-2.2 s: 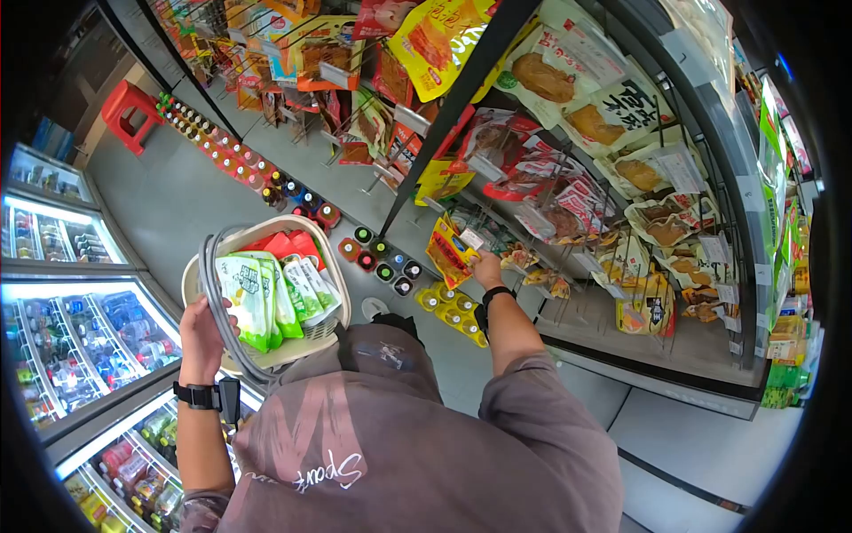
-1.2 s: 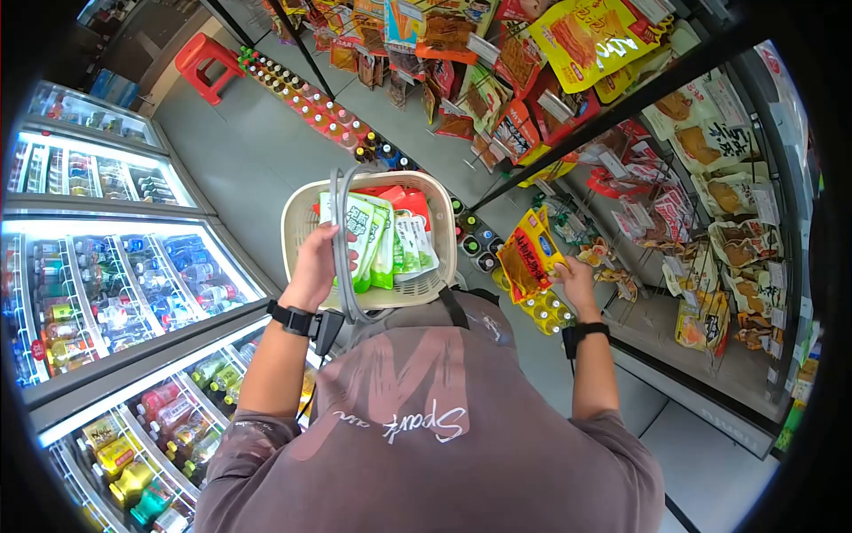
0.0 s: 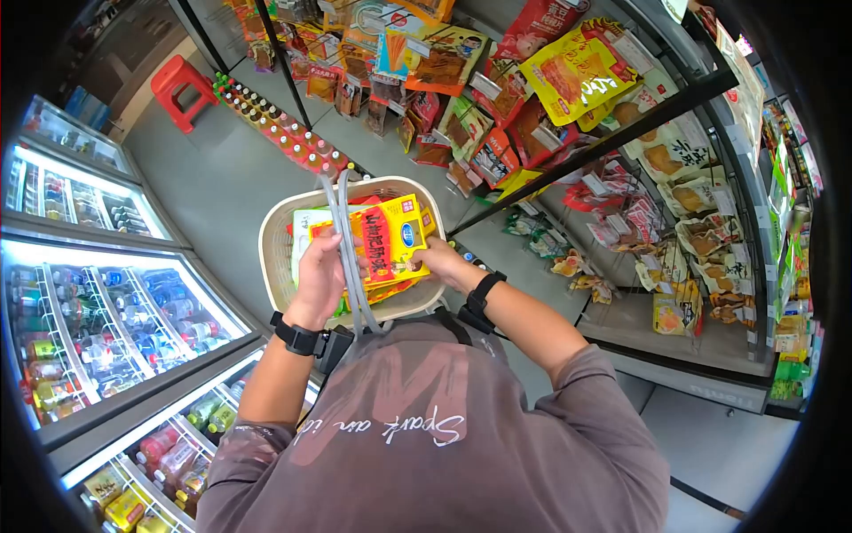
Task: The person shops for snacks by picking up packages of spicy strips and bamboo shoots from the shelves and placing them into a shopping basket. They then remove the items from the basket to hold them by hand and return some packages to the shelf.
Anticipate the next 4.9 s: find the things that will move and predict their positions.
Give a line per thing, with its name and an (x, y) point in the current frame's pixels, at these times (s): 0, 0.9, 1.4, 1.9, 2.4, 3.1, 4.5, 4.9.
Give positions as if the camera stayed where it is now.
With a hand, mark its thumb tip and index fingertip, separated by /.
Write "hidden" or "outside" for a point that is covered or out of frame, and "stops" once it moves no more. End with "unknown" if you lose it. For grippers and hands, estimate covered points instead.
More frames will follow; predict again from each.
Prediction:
beige shopping basket with gray handles: (353, 251) (335, 253) (331, 256) (352, 259) (379, 248) (379, 264) (357, 254) (361, 253)
bunch of yellow and red snack packets: (382, 244) (366, 249) (347, 254) (358, 263) (385, 248) (384, 265) (364, 252) (367, 253)
yellow snack pouch with orange ring picture: (519, 185) (519, 185) (519, 185) (519, 185) (519, 185) (519, 185) (508, 223) (506, 219)
left hand: (332, 233)/(352, 231) (318, 242)/(339, 231) (301, 244)/(324, 239) (305, 246)/(327, 248) (289, 255)/(308, 254) (298, 283)/(314, 276) (286, 253)/(302, 256) (289, 252)/(306, 256)
right hand: (407, 254)/(407, 249) (398, 259)/(403, 240) (387, 273)/(397, 232) (515, 245)/(515, 247) (541, 206)/(546, 189) (533, 176)/(540, 167) (527, 223)/(525, 222) (530, 215)/(524, 213)

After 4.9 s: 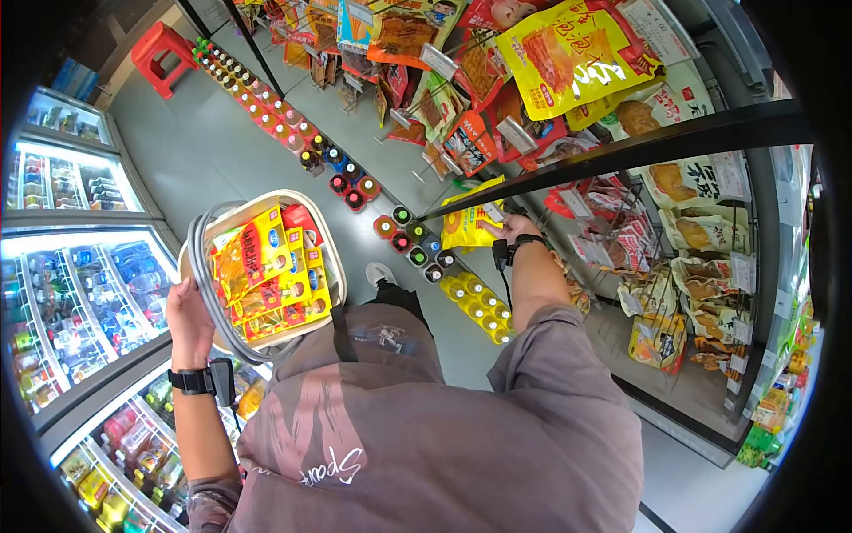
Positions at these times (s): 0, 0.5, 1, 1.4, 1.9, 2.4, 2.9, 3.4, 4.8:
beige shopping basket with gray handles: (264, 273) (266, 272) (261, 258) (258, 245) (221, 229) (179, 216) (130, 176) (127, 123) (134, 27)
bunch of yellow and red snack packets: (270, 273) (271, 273) (261, 263) (243, 251) (193, 230) (124, 198) (88, 143) hidden (108, 30)
yellow snack pouch with orange ring picture: (473, 217) (466, 230) (453, 256) (411, 269) (172, 273) (197, 200) (143, 143) (133, 84) (125, 4)
left hand: (185, 277)/(206, 277) (188, 276)/(209, 274) (181, 256)/(202, 253) (173, 239)/(193, 240) (141, 224)/(160, 226) (105, 185)/(123, 184) (73, 127)/(87, 124) (76, 85)/(86, 81) unknown
right hand: (501, 216)/(495, 213) (485, 231)/(481, 230) (482, 257)/(479, 256) (440, 261)/(439, 264) (178, 216)/(185, 219) (187, 147)/(191, 147) (133, 116)/(135, 99) (126, 69)/(132, 66) (147, 7)/(151, 8)

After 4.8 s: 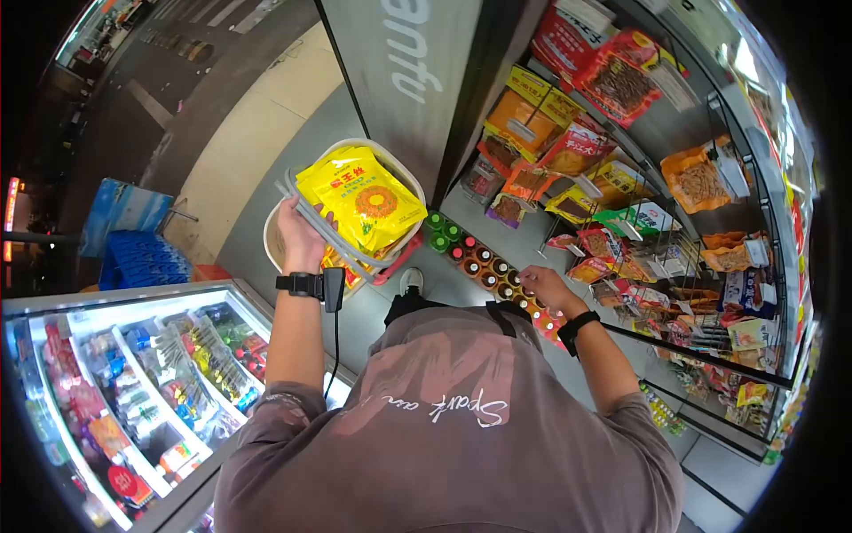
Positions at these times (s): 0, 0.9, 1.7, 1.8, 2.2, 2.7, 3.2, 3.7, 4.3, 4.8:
bunch of yellow and red snack packets: (335, 266) (321, 242) (326, 241) (326, 241) (326, 241) (326, 241) hidden hidden hidden hidden
yellow snack pouch with orange ring picture: (363, 200) (351, 189) (354, 188) (354, 188) (354, 188) (351, 181) (520, 343) (625, 492) (631, 512) (658, 515)
yellow snack pouch with orange ring picture: hidden hidden hidden hidden hidden hidden hidden hidden (647, 489) (666, 489)
yellow snack pouch with orange ring picture: hidden hidden hidden hidden hidden hidden hidden hidden (653, 485) (671, 486)
left hand: (293, 196)/(313, 195) (289, 196)/(298, 195) (280, 236)/(261, 240) (298, 223)/(282, 225) (314, 179)/(310, 187) (313, 173)/(311, 169) (490, 291)/(492, 274) (655, 471)/(657, 466) (648, 493)/(643, 491) (663, 495)/(664, 490)
right hand: (521, 282)/(520, 279) (373, 225)/(378, 213) (423, 215)/(427, 211) (438, 224)/(441, 224) (494, 266)/(495, 267) (511, 307)/(511, 305) (553, 376)/(554, 364) (617, 503)/(628, 488) (619, 519)/(618, 513) (648, 518)/(646, 512)

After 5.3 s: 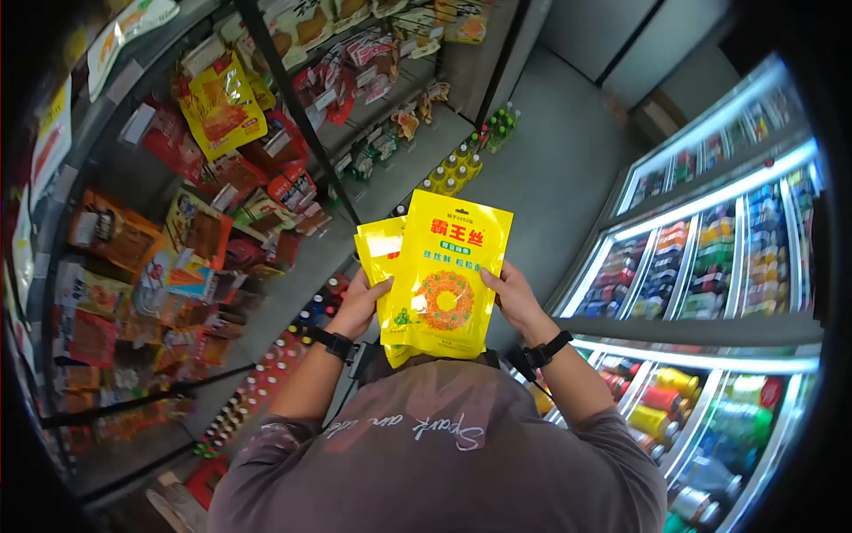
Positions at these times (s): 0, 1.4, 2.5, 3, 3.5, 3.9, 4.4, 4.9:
yellow snack pouch with orange ring picture: (447, 276) (366, 181) (320, 151) stops
yellow snack pouch with orange ring picture: (383, 273) (384, 277) (385, 279) (380, 206) (390, 191) (387, 164) (368, 171) (361, 179)
yellow snack pouch with orange ring picture: (367, 263) (441, 274) (442, 274) (349, 272) (374, 266) (390, 299) (407, 294) (409, 296)
left hand: (393, 283)/(390, 264) (377, 309)/(368, 313) (383, 313)/(372, 318) (365, 247)/(356, 249) (376, 244)/(373, 245) (371, 296)/(372, 297) (391, 295)/(391, 294) (393, 299)/(394, 299)
right hand: (483, 272)/(477, 263) (376, 173)/(374, 174) (361, 170)/(365, 175) (392, 206)/(380, 202) (407, 187)/(405, 188) (398, 158)/(395, 155) (380, 165)/(378, 162) (373, 170)/(373, 170)

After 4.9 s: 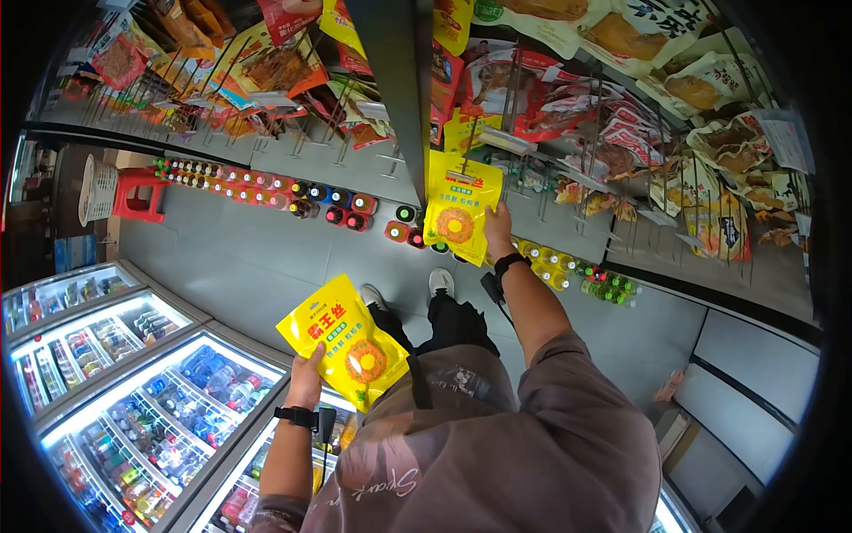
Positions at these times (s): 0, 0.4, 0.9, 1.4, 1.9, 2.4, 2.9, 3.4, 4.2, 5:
yellow snack pouch with orange ring picture: (461, 207) (469, 166) (471, 130) (471, 130) (471, 130) hidden hidden hidden hidden hidden
yellow snack pouch with orange ring picture: (345, 342) (333, 353) (359, 318) (474, 241) (461, 221) (461, 186) (465, 138) (465, 138) (465, 138) hidden
left hand: (321, 345)/(326, 339) (310, 361)/(313, 352) (332, 327)/(337, 317) (344, 330)/(349, 326) (342, 347)/(348, 342) (333, 348)/(339, 344) (313, 373)/(317, 369) (270, 351)/(277, 346) (193, 350)/(198, 349) (128, 306)/(133, 305)
right hand: (486, 205)/(486, 204) (491, 166)/(495, 162) (409, 285)/(402, 270) (478, 240)/(487, 231) (470, 222)/(478, 214) (477, 182)/(483, 179) (467, 203)/(464, 213) (472, 290)/(476, 293) (219, 237)/(229, 237) (99, 198)/(103, 199)

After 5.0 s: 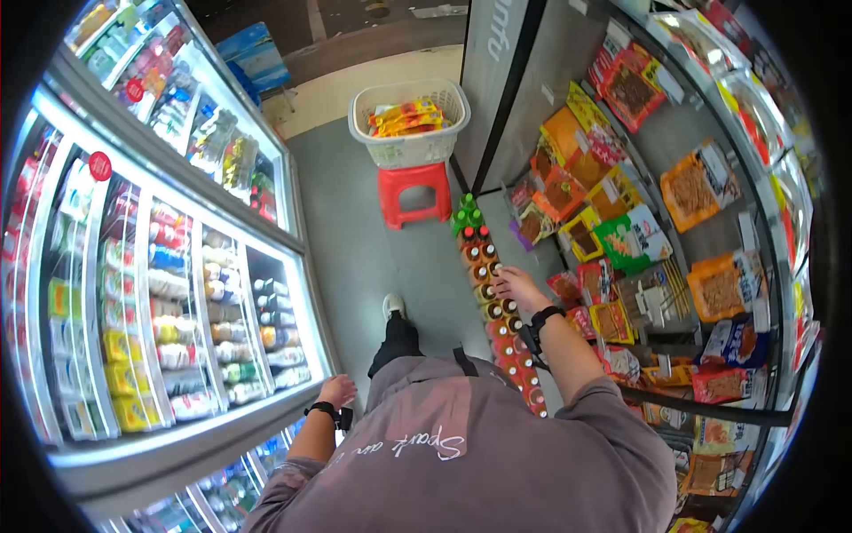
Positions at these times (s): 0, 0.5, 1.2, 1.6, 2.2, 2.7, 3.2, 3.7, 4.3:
bunch of yellow and red snack packets: (406, 119) (406, 119) (406, 119) (401, 114) (394, 64) (393, 31) (468, 205) (508, 446) outside
left hand: (344, 376)/(347, 375) (302, 236)/(304, 241) (299, 189)/(301, 197) (300, 150)/(302, 155) (325, 110)/(329, 114) (377, 71)/(390, 87) (485, 140)/(483, 198) (531, 393)/(519, 412) (569, 513)/(549, 516)
right hand: (500, 269)/(496, 273) (449, 124)/(448, 128) (427, 101)/(433, 109) (424, 104)/(431, 107) (408, 64)/(414, 63) (408, 31)/(415, 31) (517, 224)/(536, 214) (529, 495)/(544, 484) outside

